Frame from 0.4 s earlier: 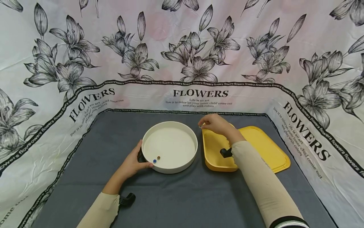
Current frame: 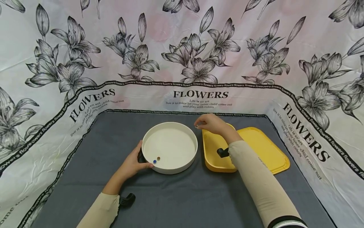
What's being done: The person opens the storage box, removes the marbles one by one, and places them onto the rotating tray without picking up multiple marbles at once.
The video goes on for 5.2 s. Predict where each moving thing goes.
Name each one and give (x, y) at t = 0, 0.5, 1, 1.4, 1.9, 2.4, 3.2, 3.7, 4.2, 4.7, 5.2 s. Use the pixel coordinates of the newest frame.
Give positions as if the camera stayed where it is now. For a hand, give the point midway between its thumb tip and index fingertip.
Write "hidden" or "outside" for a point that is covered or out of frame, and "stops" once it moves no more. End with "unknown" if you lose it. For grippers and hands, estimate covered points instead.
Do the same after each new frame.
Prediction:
brownish glass marble: (197, 127) (190, 126) (186, 127) (180, 127) (173, 130) (171, 134) (166, 163) stops
right hand: (198, 127) (193, 126) (187, 127) (181, 127) (175, 129) (173, 133) (178, 129) (193, 126) (202, 129) (207, 132) (209, 134)

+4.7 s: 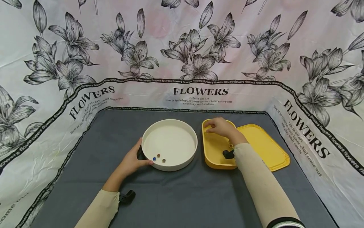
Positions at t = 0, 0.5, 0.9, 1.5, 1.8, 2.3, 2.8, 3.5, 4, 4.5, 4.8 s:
yellow-green glass marble: hidden hidden hidden hidden (207, 129) (206, 126) (197, 127) (180, 121) (177, 120) (170, 123) (167, 124)
right hand: (207, 129) (208, 131) (208, 133) (207, 133) (207, 128) (207, 125) (199, 126) (186, 125) (178, 125) (172, 128) (171, 129)

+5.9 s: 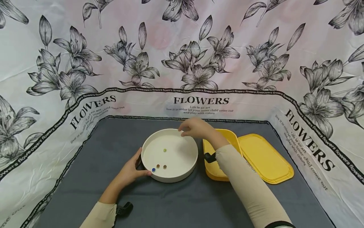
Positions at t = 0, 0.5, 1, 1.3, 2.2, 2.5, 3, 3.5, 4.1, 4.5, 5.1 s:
yellow-green glass marble: (234, 163) (234, 163) (234, 163) (234, 163) (234, 163) (233, 161) (232, 159) (230, 156) (222, 147) (213, 144) (199, 141)
right hand: (183, 134) (207, 138) (221, 148) (228, 151) (235, 160) (235, 160) (236, 162) (232, 157) (224, 147) (215, 145) (201, 142)

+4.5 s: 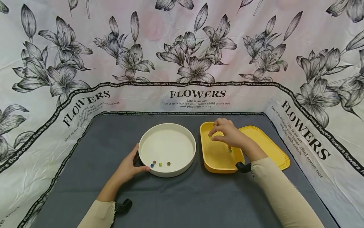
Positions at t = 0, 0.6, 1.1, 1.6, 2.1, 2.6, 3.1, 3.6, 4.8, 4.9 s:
yellow-green glass marble: (211, 138) (196, 136) (188, 137) (181, 135) (172, 135) (163, 169) stops
right hand: (213, 139) (198, 137) (191, 138) (183, 135) (176, 134) (177, 133) (200, 129) (220, 137) (229, 149) (229, 150)

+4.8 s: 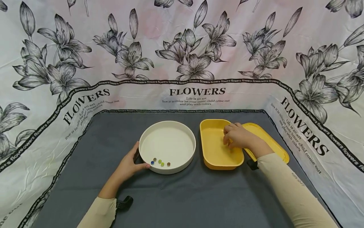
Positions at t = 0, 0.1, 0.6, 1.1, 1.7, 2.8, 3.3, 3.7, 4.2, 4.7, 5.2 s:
teal glass marble: hidden hidden hidden hidden (228, 142) (214, 135) (207, 133) (199, 133) (188, 131) (179, 131) (170, 133)
right hand: (229, 147) (229, 147) (231, 149) (232, 148) (229, 141) (216, 135) (210, 133) (202, 132) (191, 132) (182, 131) (174, 132)

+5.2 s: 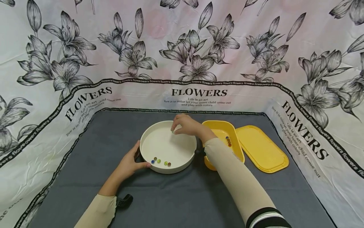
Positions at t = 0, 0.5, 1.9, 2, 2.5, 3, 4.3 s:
teal glass marble: (173, 132) (169, 136) (176, 144) stops
right hand: (176, 132) (173, 135) (206, 128) (213, 128) (229, 139) (231, 144) (230, 141)

